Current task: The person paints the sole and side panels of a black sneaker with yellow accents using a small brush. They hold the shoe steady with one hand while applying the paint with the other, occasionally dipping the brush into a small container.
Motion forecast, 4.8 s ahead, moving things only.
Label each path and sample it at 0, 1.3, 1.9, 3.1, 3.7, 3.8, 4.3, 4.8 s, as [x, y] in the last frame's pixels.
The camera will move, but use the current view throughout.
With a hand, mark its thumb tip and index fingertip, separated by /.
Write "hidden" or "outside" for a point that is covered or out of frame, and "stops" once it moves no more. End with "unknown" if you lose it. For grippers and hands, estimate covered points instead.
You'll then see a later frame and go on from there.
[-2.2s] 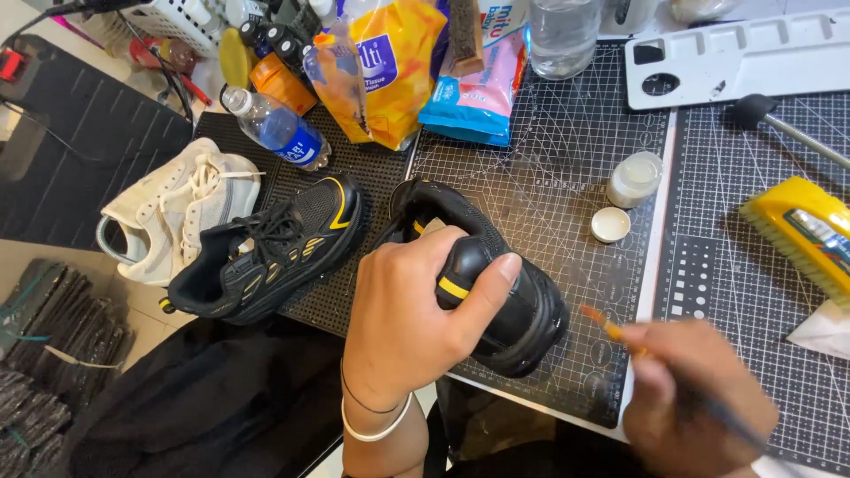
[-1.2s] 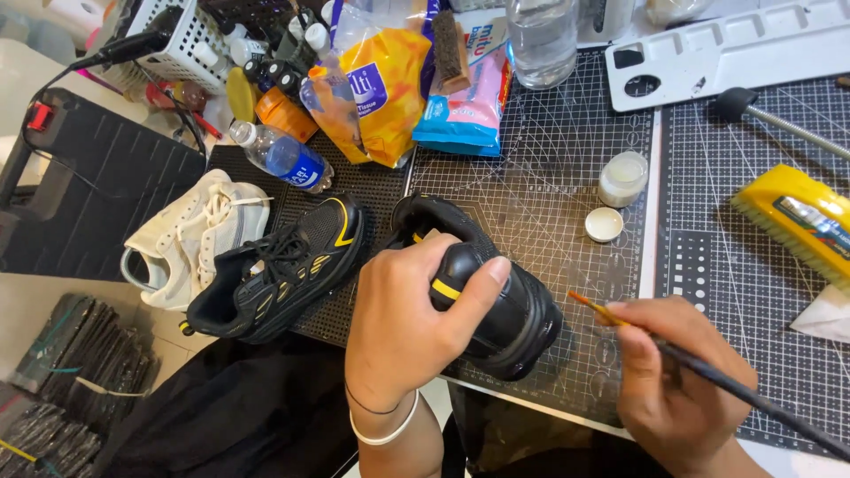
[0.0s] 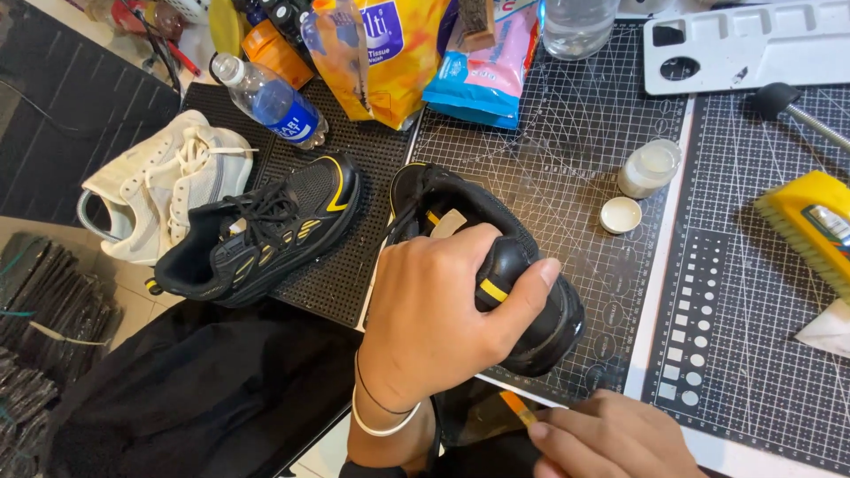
small paintbrush with black handle: [564, 454] [621, 434] [581, 448] [740, 392] [734, 391] [733, 398] [739, 387] [727, 422]
left hand: [550, 263]/[481, 290] [548, 273]/[479, 292] [554, 274]/[483, 295] [556, 280]/[489, 304] [555, 283]/[485, 305] [553, 287]/[486, 305] [555, 286]/[483, 306] [553, 287]/[479, 311]
right hand: [534, 456]/[535, 426] [581, 399]/[570, 372] [544, 429]/[548, 400] [641, 346]/[619, 323] [638, 358]/[610, 339] [651, 374]/[616, 354] [664, 361]/[631, 343] [640, 389]/[604, 373]

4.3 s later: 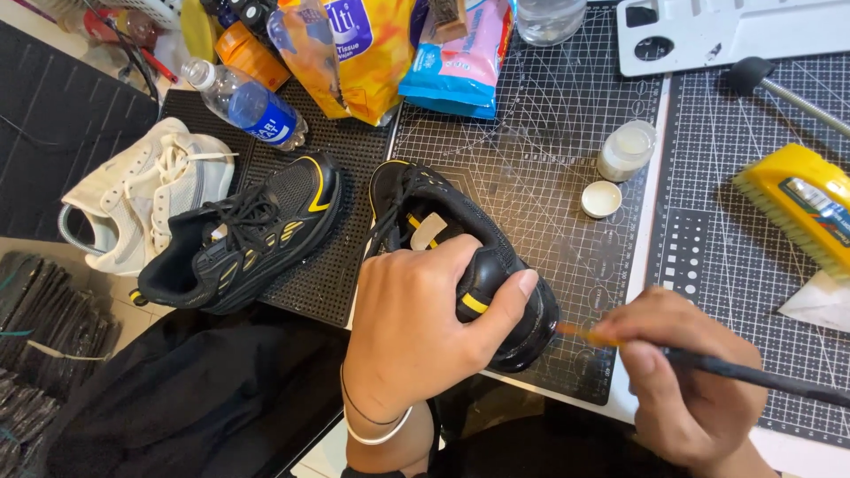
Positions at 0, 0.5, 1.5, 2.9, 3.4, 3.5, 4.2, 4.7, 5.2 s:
black sneaker with yellow accents: [465, 260] [463, 262] [492, 272] [489, 277] [492, 279] [488, 277] [474, 276] [438, 267] [431, 264]
small paintbrush with black handle: [711, 365] [699, 401] [736, 369] [694, 370] [728, 340] [676, 389] [567, 455] [558, 445] [540, 448]
left hand: [527, 275]/[457, 300] [525, 276]/[453, 304] [518, 293]/[454, 322] [516, 300]/[451, 329] [509, 307]/[451, 334] [507, 303]/[443, 332] [509, 284]/[439, 314] [515, 268]/[453, 293] [515, 266]/[459, 289]
right hand: [637, 344]/[606, 328] [612, 373]/[580, 360] [637, 329]/[613, 311] [623, 344]/[590, 328] [624, 313]/[600, 302] [616, 359]/[583, 350] [539, 467]/[529, 436] [521, 432]/[522, 403] [498, 433]/[501, 400]

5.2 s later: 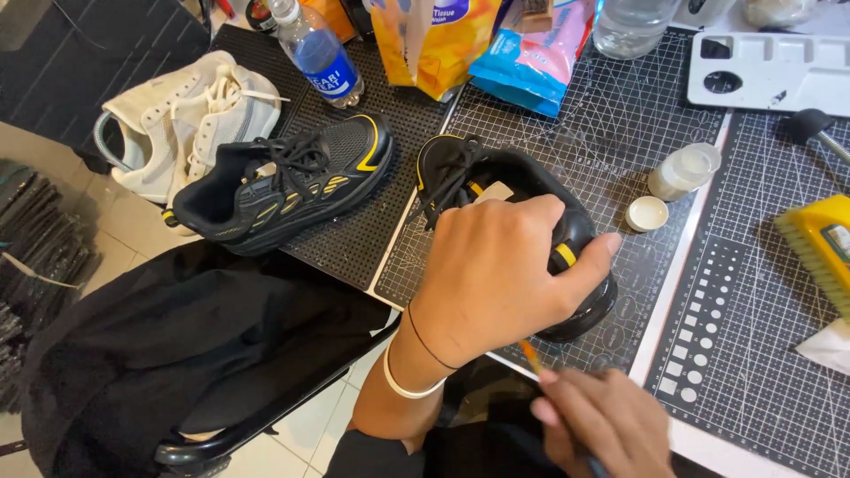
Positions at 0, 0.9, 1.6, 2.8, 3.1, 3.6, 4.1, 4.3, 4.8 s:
black sneaker with yellow accents: [518, 228] [521, 234] [523, 232] [550, 245] [532, 234] [528, 282] [496, 357] [471, 341] [450, 299]
small paintbrush with black handle: [578, 428] [672, 426] [636, 432] [572, 458] outside outside [846, 307] outside [774, 192]
left hand: [612, 242]/[538, 258] [615, 250]/[538, 265] [616, 248]/[543, 264] [649, 257]/[565, 265] [597, 343]/[584, 284] [579, 379]/[549, 314] [524, 318]/[505, 272] [506, 299]/[492, 274] [492, 273]/[468, 261]
right hand: [536, 408]/[543, 378] [650, 380]/[652, 364] [607, 382]/[603, 363] [538, 450]/[549, 417] outside/[822, 461] outside outside/[833, 286] [820, 240]/[786, 243] [709, 188]/[700, 200]

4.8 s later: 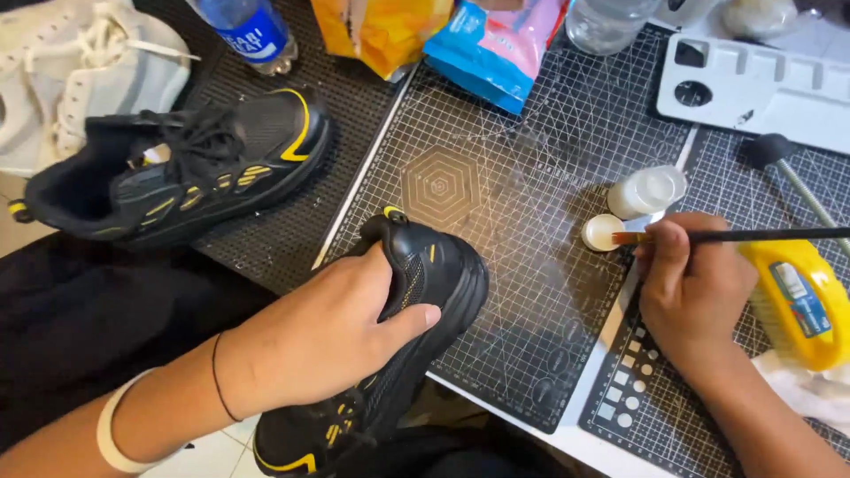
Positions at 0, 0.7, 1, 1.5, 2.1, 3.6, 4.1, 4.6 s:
black sneaker with yellow accents: [385, 339] [388, 334] [369, 338] [355, 330] [359, 328] [349, 330] [355, 330] [364, 332]
small paintbrush with black handle: [744, 235] [730, 230] [723, 315] [506, 414] [565, 362] [517, 384] [571, 307] [551, 368]
left hand: [436, 312]/[410, 288] [435, 305]/[421, 269] [421, 298]/[394, 292] [406, 292]/[385, 288] [408, 290]/[384, 290] [400, 296]/[376, 291] [407, 295]/[379, 294] [415, 297]/[394, 287]
right hand: [679, 222]/[665, 230] [660, 224]/[657, 228] [670, 293]/[654, 278] [466, 392]/[457, 357] [505, 337]/[495, 305] [480, 365]/[469, 326] [528, 290]/[516, 273] [494, 346]/[472, 327]

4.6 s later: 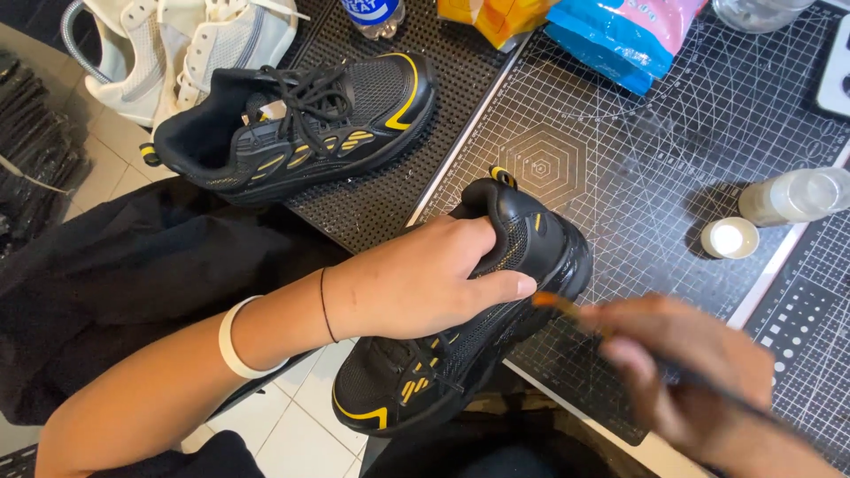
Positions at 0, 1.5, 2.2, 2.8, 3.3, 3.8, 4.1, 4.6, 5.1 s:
black sneaker with yellow accents: [465, 312] [466, 313] [466, 312] [478, 311] [486, 311] [483, 309] [483, 309] [476, 305] [473, 303]
small paintbrush with black handle: [691, 378] [723, 326] [597, 440] [731, 373] [813, 334] outside outside outside [749, 334]
left hand: [529, 282]/[495, 269] [532, 284]/[498, 273] [526, 279]/[496, 271] [531, 276]/[516, 272] [541, 274]/[525, 265] [536, 271]/[514, 277] [533, 271]/[513, 276] [526, 270]/[502, 270] [523, 268]/[497, 275]
right hand: [621, 346]/[587, 321] [645, 301]/[608, 283] [544, 425]/[524, 394] [637, 335]/[598, 313] [722, 287]/[675, 270] [836, 212]/[826, 224] [823, 208]/[818, 230] [837, 274]/[792, 283] [675, 308]/[646, 289]

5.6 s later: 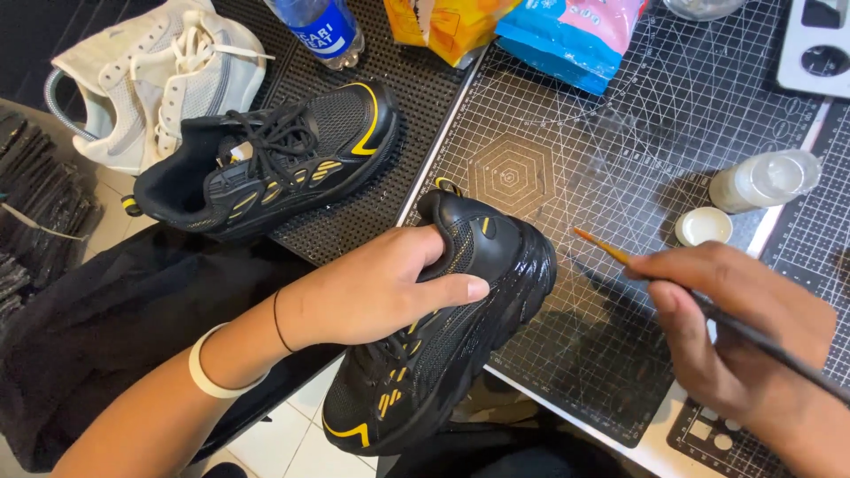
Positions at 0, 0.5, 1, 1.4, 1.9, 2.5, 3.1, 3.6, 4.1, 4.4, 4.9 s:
black sneaker with yellow accents: [442, 323] [447, 324] [451, 322] [453, 324] [458, 327] [458, 327] [461, 328] [468, 330] [459, 324] stops
small paintbrush with black handle: [717, 316] [727, 352] [729, 372] [744, 337] [770, 322] [769, 343] [779, 340] [781, 346] [711, 421] [725, 391] [717, 393]
left hand: [483, 286]/[462, 287] [487, 287]/[467, 289] [492, 288]/[464, 293] [495, 288]/[477, 290] [496, 289]/[459, 298] [496, 289]/[472, 295] [496, 289]/[443, 293] [498, 287]/[433, 287] [494, 288]/[452, 294] [493, 289]/[438, 290] [497, 288]/[465, 293]
right hand: [650, 303]/[620, 286] [645, 312]/[614, 300] [645, 327]/[607, 324] [654, 302]/[619, 316] [684, 288]/[642, 287] [683, 308]/[635, 326] [693, 298]/[644, 318] [678, 301]/[633, 294] [630, 378]/[599, 378] [634, 327]/[610, 310] [639, 345]/[611, 319]

